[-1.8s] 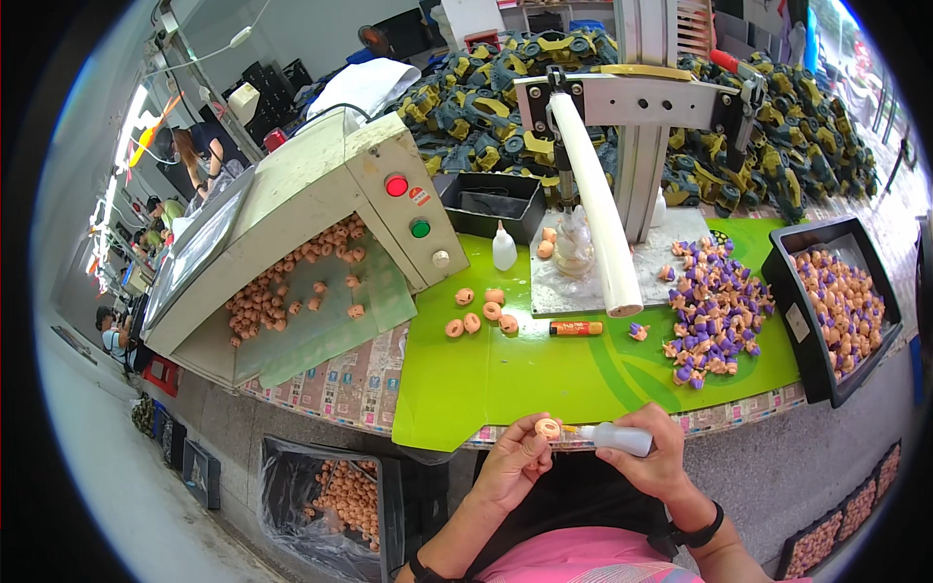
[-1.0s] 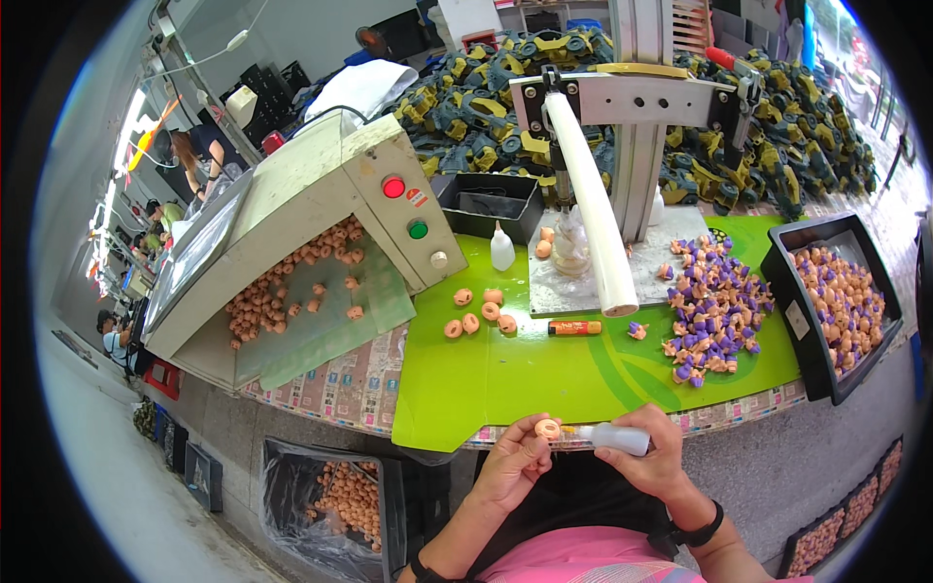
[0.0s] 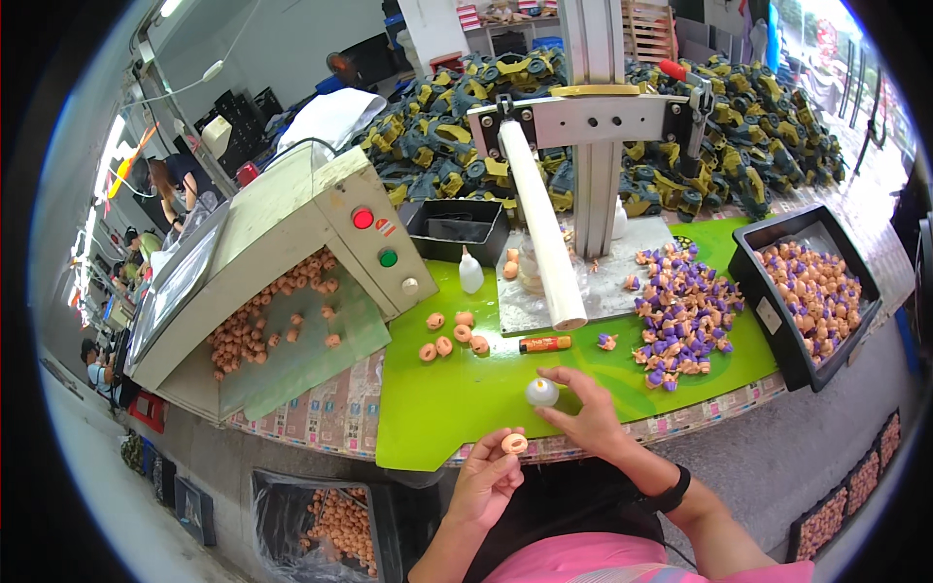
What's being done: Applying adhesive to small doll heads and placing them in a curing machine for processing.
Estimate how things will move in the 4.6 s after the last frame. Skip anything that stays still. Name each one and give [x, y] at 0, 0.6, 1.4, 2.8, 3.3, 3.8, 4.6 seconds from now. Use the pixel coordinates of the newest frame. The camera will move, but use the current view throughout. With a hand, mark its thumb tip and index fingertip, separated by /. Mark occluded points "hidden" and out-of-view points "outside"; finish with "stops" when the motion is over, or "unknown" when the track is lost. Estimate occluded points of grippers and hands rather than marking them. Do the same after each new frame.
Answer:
white press lever: [544, 222] [544, 222] [544, 222] [544, 222] [544, 222] [544, 222] [495, 67]
peach doll head: [515, 443] [536, 449] [559, 459] [471, 450] [441, 399] [517, 280] [536, 273]
purple doll body: [606, 343] [596, 365] [571, 451] [467, 439] [434, 384] [514, 268] [540, 268]
left hand: [510, 459]/[504, 433] [528, 461]/[530, 436] [558, 466]/[559, 449] [465, 455]/[473, 436] [431, 400]/[445, 397] [523, 280]/[522, 278] [544, 279]/[537, 267]
right hand: [542, 408]/[552, 378] [600, 371]/[590, 361] [581, 456]/[578, 442] [555, 276]/[553, 263] [663, 269]/[653, 252] [758, 290]/[769, 260] [481, 118]/[514, 69]

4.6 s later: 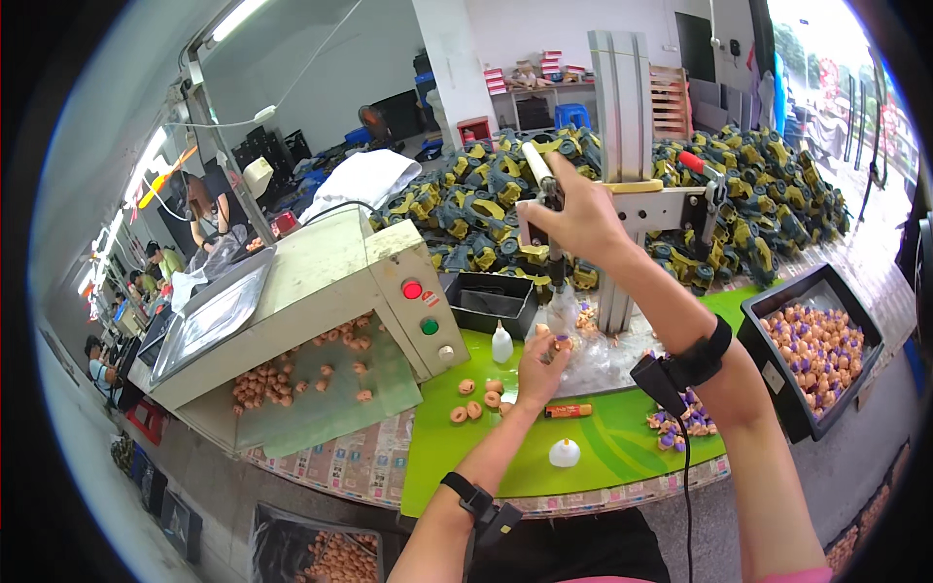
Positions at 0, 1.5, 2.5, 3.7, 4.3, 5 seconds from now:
white glue bottle with yellow tip: [564, 453] [595, 473] hidden [581, 444] stops
white press lever: [538, 163] [581, 310] stops
peach doll head: hidden [534, 477] hidden [537, 487] [544, 491] [569, 494]
left hand: [566, 351]/[559, 339] [525, 483]/[534, 466] unknown
right hand: [523, 209]/[552, 161] [590, 488]/[597, 452] unknown

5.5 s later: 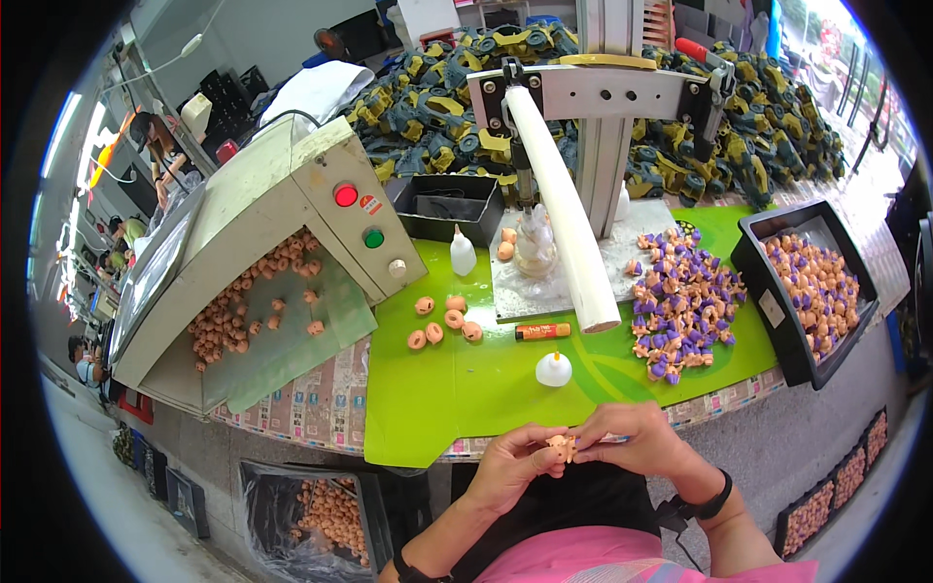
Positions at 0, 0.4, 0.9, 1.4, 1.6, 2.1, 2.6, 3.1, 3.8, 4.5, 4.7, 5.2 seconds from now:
white press lever: [564, 204] [564, 204] outside [513, 23] [513, 23] [513, 23] [513, 23] [498, 25] [560, 194] [562, 201] stops
peach doll head: [558, 446] [541, 431] [509, 422] [475, 369] [445, 352] [498, 290] [520, 253] [523, 255] hidden hidden hidden hidden
purple doll body: [574, 442] [553, 421] [509, 406] [463, 355] [434, 337] [488, 279] [511, 251] [522, 248] hidden hidden hidden hidden
handful of peach doll heads: [433, 322] [433, 322] [433, 322] [433, 322] [433, 322] [433, 322] [433, 322] [433, 322] [433, 322] [444, 342] [436, 352] [388, 367]
left hand: [551, 453]/[563, 434] [529, 435]/[539, 418] [500, 427]/[504, 412] [466, 374]/[470, 356] [440, 357]/[437, 334] [497, 292]/[496, 283] [531, 259]/[520, 248] [527, 262]/[518, 249] [476, 327]/[443, 288] [467, 349]/[462, 321] [457, 359]/[459, 329] [415, 349]/[409, 340]
right hand: [581, 456]/[578, 441] [582, 396]/[580, 375] [499, 39]/outside [554, 280]/[533, 269] [619, 276]/[603, 261] [778, 291]/[780, 271] [645, 322]/[639, 311] [485, 85]/[509, 16] [570, 320]/[593, 230] [597, 402]/[597, 369] [596, 406]/[593, 380] [593, 408]/[588, 388]

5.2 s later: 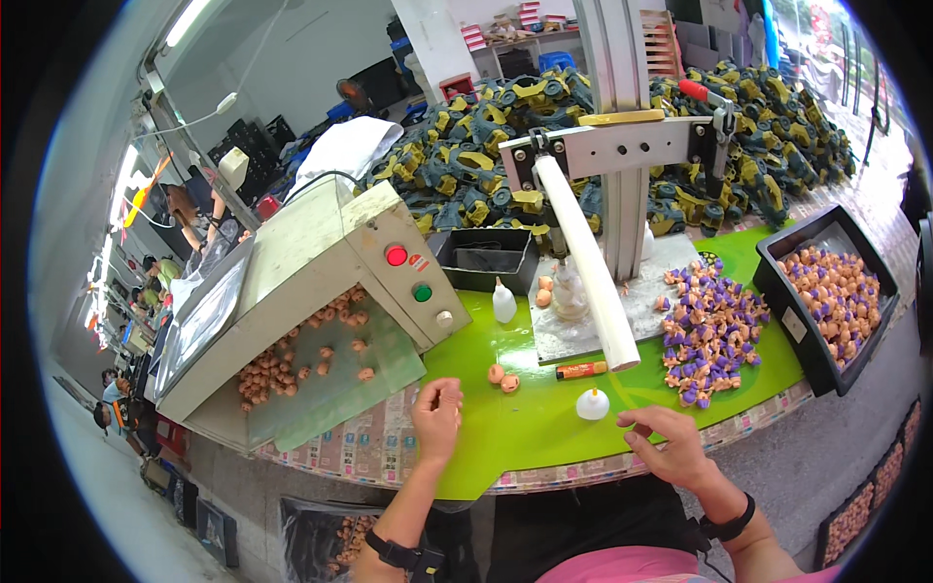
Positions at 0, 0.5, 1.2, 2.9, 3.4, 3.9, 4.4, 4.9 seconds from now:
white glue bottle with yellow tip: [592, 404] [592, 404] [619, 437] [636, 453] [589, 406] stops
handful of peach doll heads: [440, 408] [471, 444] [529, 463] [544, 468] [555, 472] [562, 479] [562, 485] [554, 473]
peach doll head: hidden [483, 426] [540, 444] [561, 443] [553, 442] [558, 455] [570, 461] [593, 470]
purple doll body: hidden hidden hidden hidden hidden hidden [648, 391] [609, 461]
left hand: [464, 392]/[458, 383] [469, 424]/[483, 413] [528, 445]/[541, 429] [555, 456]/[558, 434] [547, 456]/[547, 431] [543, 459]/[558, 446] [555, 468]/[570, 455] [586, 475]/[589, 458]
right hand: [630, 437]/[625, 418] [607, 421]/[616, 383] [603, 462]/[612, 418] [616, 469]/[632, 443] [590, 420]/[594, 391] [679, 347]/[688, 319] [655, 396]/[650, 377] [611, 468]/[610, 451]

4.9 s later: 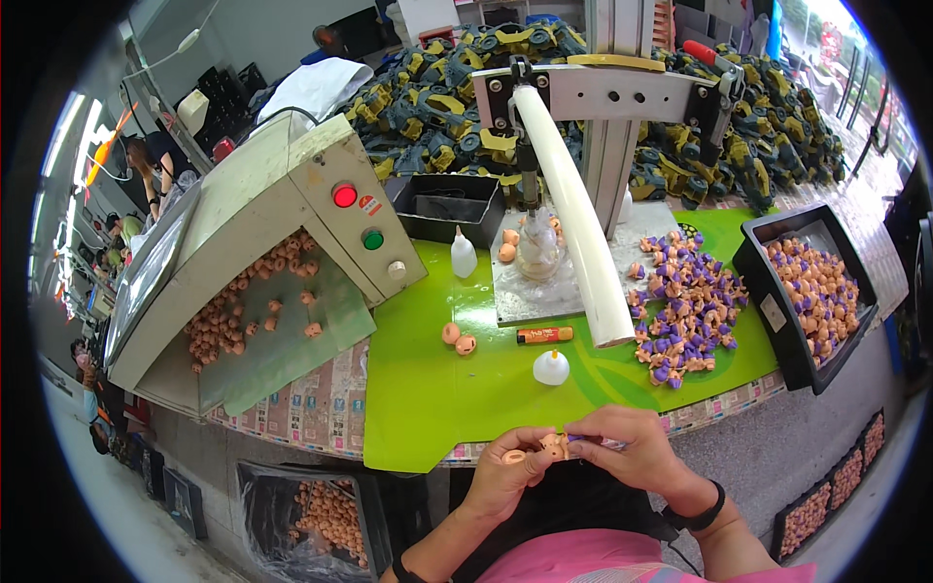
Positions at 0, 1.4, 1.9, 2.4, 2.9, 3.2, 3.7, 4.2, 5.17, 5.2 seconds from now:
white glue bottle with yellow tip: [551, 367] [551, 367] [551, 367] [551, 367] [551, 367] [551, 367] [551, 367] [551, 367] [602, 424] [602, 425]
white press lever: [577, 211] [577, 211] [577, 211] [577, 211] [577, 211] [502, 14] [515, 77] [576, 205] stops
handful of peach doll heads: [513, 458] [467, 468] [424, 452] hidden hidden hidden hidden [475, 400] [506, 453] [506, 454]
peach doll head: [554, 446] [480, 442] [454, 426] [528, 275] [531, 257] [531, 255] hidden hidden hidden hidden
purple doll body: [573, 439] [473, 426] [443, 411] [519, 260] [536, 249] [534, 248] hidden hidden hidden hidden
left hand: [546, 452]/[550, 432] [472, 433]/[483, 420] [419, 416]/[429, 410] [518, 267]/[524, 280] [539, 259]/[523, 251] [539, 260]/[526, 248] [530, 266]/[519, 264] [472, 364]/[488, 359] [519, 426]/[526, 406] [519, 425]/[527, 406]
right hand: [575, 447]/[574, 428] [554, 295]/[539, 274] [765, 244]/[759, 232] [757, 259]/[752, 241] [658, 298]/[652, 283] [515, 89]/[540, 14] [494, 271]/[493, 252] [556, 381]/[577, 327] [580, 440]/[600, 411] [579, 440]/[599, 410]

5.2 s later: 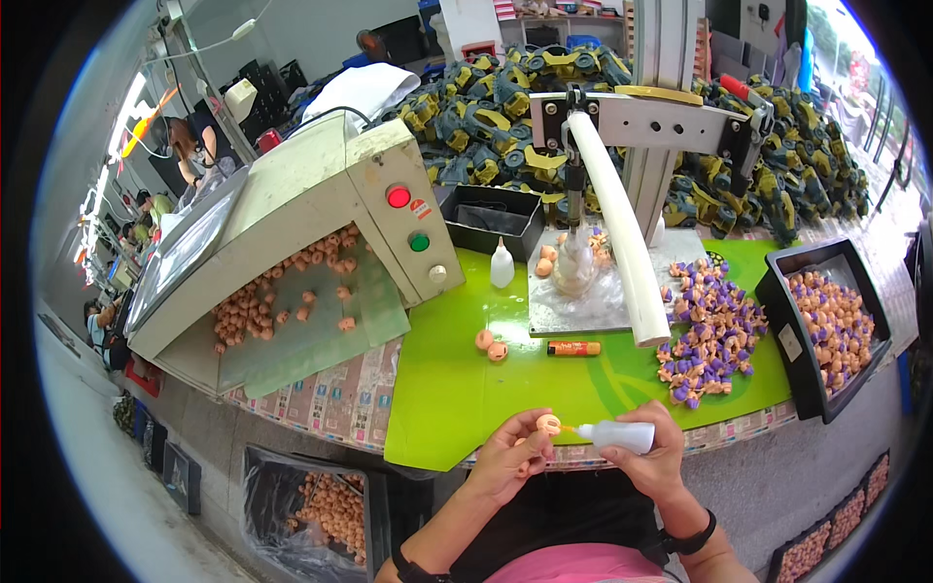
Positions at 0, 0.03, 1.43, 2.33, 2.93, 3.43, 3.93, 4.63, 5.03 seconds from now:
white glue bottle with yellow tip: [621, 436] [621, 436] [582, 386] stops
white press lever: [621, 223] [621, 223] [621, 223] [621, 223] [621, 223] [621, 223] outside [556, 63] [556, 63]
handful of peach doll heads: [525, 459] [525, 459] [526, 460] [521, 479] [539, 461] [535, 456] [516, 476] [480, 438] hidden
peach doll head: [548, 424] [548, 425] [548, 426] [545, 443] [571, 448] [569, 444] [542, 437] [508, 393] [550, 294]
purple doll body: hidden hidden hidden hidden [592, 446] [583, 436] [544, 423] [500, 377] [545, 281]
left hand: [541, 433]/[549, 415] [541, 433]/[549, 415] [543, 439]/[544, 412] [536, 453]/[544, 427] [565, 454]/[573, 436] [560, 448]/[566, 439] [536, 441]/[544, 430] [497, 394]/[510, 390] [549, 293]/[552, 294]
right hand: [599, 450]/[620, 423] [598, 450]/[619, 423] [577, 401]/[587, 374] [653, 336]/[649, 328] [594, 454]/[590, 437] [594, 442]/[583, 425] [561, 73]/[556, 31] [621, 291]/[614, 274] [820, 329]/[828, 317]

